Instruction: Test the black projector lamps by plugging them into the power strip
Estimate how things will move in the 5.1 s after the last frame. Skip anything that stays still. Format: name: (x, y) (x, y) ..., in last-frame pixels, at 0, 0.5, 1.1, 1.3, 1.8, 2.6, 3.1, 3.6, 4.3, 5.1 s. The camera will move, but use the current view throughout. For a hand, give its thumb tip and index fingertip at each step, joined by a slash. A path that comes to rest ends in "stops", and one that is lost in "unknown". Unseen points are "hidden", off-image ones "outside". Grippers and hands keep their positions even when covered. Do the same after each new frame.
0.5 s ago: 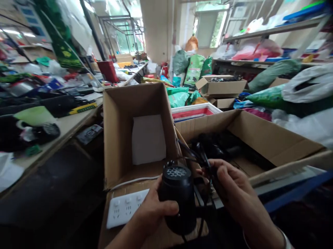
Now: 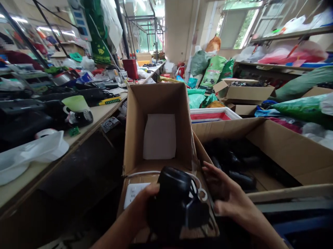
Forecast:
black projector lamp with cord: (174, 203) (182, 199) (159, 197) (160, 201) (172, 208) (164, 200) (170, 199) (169, 188) (170, 178) (170, 184)
left hand: (163, 185)/(171, 187) (158, 169)/(166, 175) (152, 171)/(145, 174) (154, 181)/(146, 177) (155, 193)/(154, 189) (150, 186)/(146, 186) (163, 202)/(157, 190) (169, 197)/(163, 186) (172, 199)/(164, 190) (154, 157)/(151, 165)
right hand: (211, 203)/(203, 166) (187, 194)/(180, 175) (200, 238)/(191, 210) (199, 204)/(194, 200) (191, 201)/(186, 201) (188, 188)/(184, 186) (189, 196)/(182, 193) (189, 198)/(183, 191) (190, 196)/(183, 190) (185, 193)/(186, 199)

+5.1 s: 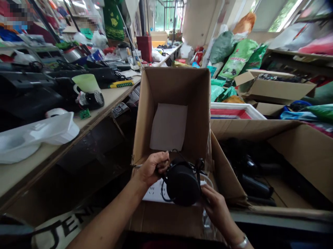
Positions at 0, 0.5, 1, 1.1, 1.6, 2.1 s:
black projector lamp with cord: (183, 183) (182, 177) (186, 182) (186, 182) (197, 192) outside
left hand: (170, 153)/(165, 161) (171, 157)/(167, 160) (177, 178)/(172, 168) (184, 203)/(178, 182) (198, 233)/(199, 232) outside

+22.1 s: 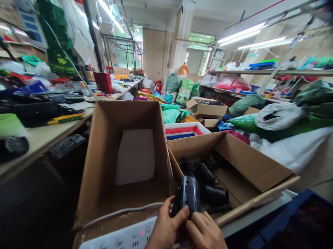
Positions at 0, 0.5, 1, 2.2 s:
black projector lamp with cord: (188, 199) (199, 229) (171, 217) (49, 178)
left hand: (187, 202)/(181, 196) (179, 242)/(182, 213) (156, 222)/(155, 210) (7, 226)/(33, 206)

